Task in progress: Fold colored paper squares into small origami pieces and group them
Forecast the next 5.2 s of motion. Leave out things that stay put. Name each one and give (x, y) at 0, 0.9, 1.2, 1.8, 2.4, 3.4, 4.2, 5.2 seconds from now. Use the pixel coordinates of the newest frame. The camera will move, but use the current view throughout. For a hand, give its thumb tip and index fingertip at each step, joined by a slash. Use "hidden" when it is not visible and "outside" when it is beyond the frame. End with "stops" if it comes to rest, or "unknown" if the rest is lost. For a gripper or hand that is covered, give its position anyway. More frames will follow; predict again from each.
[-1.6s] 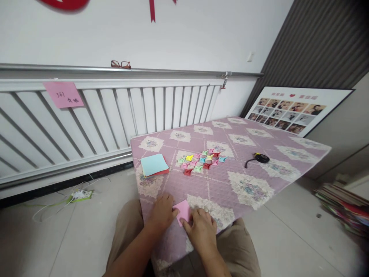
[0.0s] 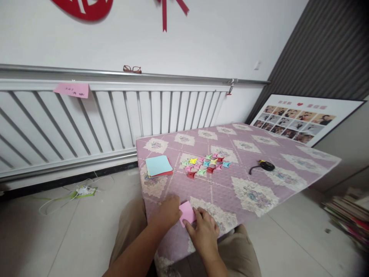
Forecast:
pink origami paper: (186, 213) (180, 212) (181, 213) (179, 210) (179, 209) (179, 210) stops
left hand: (178, 212)/(180, 206) (172, 214)/(175, 199) (174, 214)/(178, 205) (185, 244)/(186, 222) (185, 243)/(186, 221) (184, 241)/(186, 221) (185, 241)/(186, 221) (176, 224)/(179, 223)
right hand: (188, 219)/(193, 209) (186, 220)/(188, 207) (186, 220)/(188, 210) (183, 207)/(182, 199) (181, 206)/(179, 197) (179, 204)/(177, 199) (181, 203)/(181, 202) (185, 210)/(186, 213)

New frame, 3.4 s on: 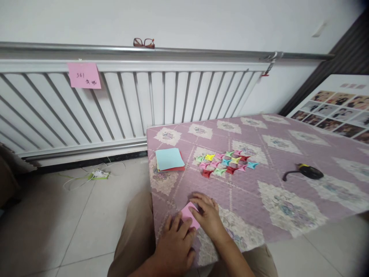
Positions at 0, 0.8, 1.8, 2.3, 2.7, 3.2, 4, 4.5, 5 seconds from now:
left hand: (195, 253)/(197, 228) (196, 254)/(198, 229) (186, 230)/(189, 230) (181, 215)/(184, 213) (182, 215)/(184, 216) (181, 214)/(185, 217) (181, 217)/(182, 219) stops
right hand: (191, 207)/(189, 201) (193, 207)/(193, 206) (197, 215)/(198, 219) (198, 216)/(198, 219) (201, 217)/(199, 220) (202, 216)/(199, 220) (200, 218)/(199, 224) (199, 220)/(197, 222) (199, 220)/(196, 222)

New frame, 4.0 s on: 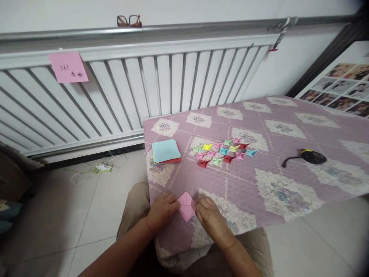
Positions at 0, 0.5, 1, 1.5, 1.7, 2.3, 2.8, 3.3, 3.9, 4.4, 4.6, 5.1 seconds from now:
left hand: (177, 206)/(178, 207) (176, 208)/(178, 207) (176, 207)/(179, 206) (178, 210)/(182, 207) (178, 210)/(183, 207) (180, 211)/(183, 208) (173, 211)/(179, 205) (169, 208)/(173, 203) (181, 222)/(189, 211) (185, 224)/(191, 212) stops
right hand: (195, 207)/(194, 212) (194, 209)/(192, 211) (193, 209)/(191, 210) (194, 209)/(193, 212) (197, 208)/(192, 210) (195, 217)/(187, 206) (189, 218)/(184, 207) (190, 217)/(184, 209) (196, 224)/(191, 210) (194, 202)/(193, 194) (191, 200)/(190, 195) (193, 199)/(191, 199)

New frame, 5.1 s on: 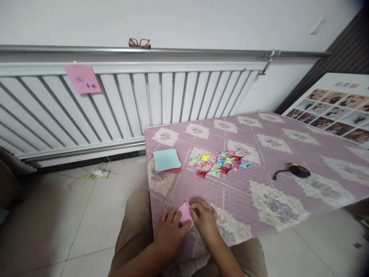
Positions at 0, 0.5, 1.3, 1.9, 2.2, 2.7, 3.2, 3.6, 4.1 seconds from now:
left hand: (185, 234)/(190, 222) (186, 235)/(190, 222) (183, 230)/(188, 218) (184, 214)/(184, 213) (187, 215)/(186, 216) (185, 222)/(186, 220) (185, 224)/(188, 219) (185, 226)/(188, 222) (186, 230)/(190, 224)
right hand: (192, 209)/(190, 209) (192, 206)/(192, 209) (193, 213)/(194, 218) (193, 215)/(191, 217) (195, 215)/(193, 217) (196, 218)/(196, 222) (197, 219)/(195, 222) (198, 219)/(194, 220) (197, 224)/(190, 216)

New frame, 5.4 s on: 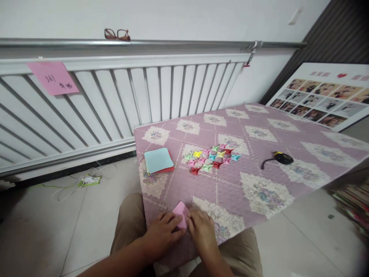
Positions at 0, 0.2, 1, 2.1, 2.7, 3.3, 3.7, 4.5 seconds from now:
pink origami paper: (181, 213) (180, 213) (182, 216) (183, 219) (185, 220) (182, 223) stops
left hand: (178, 238)/(185, 230) (177, 239)/(184, 231) (170, 216)/(173, 207) (174, 215)/(176, 213) (179, 218)/(178, 221) (176, 229)/(175, 231) (175, 224)/(173, 228) (176, 222)/(173, 225)
right hand: (189, 218)/(187, 219) (187, 214)/(185, 217) (188, 215)/(190, 211) (188, 217)/(187, 216) (188, 218)/(188, 220) (191, 228)/(188, 228) (191, 223)/(191, 227) (190, 219)/(196, 228)

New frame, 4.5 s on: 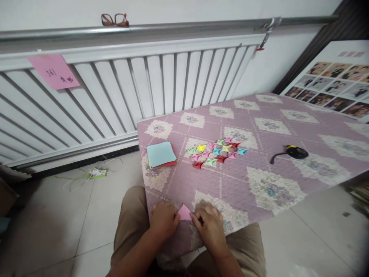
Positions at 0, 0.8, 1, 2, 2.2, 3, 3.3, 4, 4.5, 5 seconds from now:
left hand: (178, 214)/(175, 217) (178, 213)/(175, 216) (178, 213)/(175, 216) (174, 215)/(171, 216) (174, 214)/(172, 216) (173, 217)/(171, 216) (172, 215)/(173, 215) (185, 247)/(185, 219) (186, 243)/(185, 218) (183, 244)/(179, 220)
right hand: (193, 213)/(198, 221) (193, 213)/(197, 218) (196, 213)/(197, 217) (187, 225)/(180, 217) (187, 225)/(180, 217) (187, 224)/(180, 217) (187, 224)/(180, 217) (190, 230)/(185, 219) (197, 226)/(191, 214) (181, 238)/(177, 213)

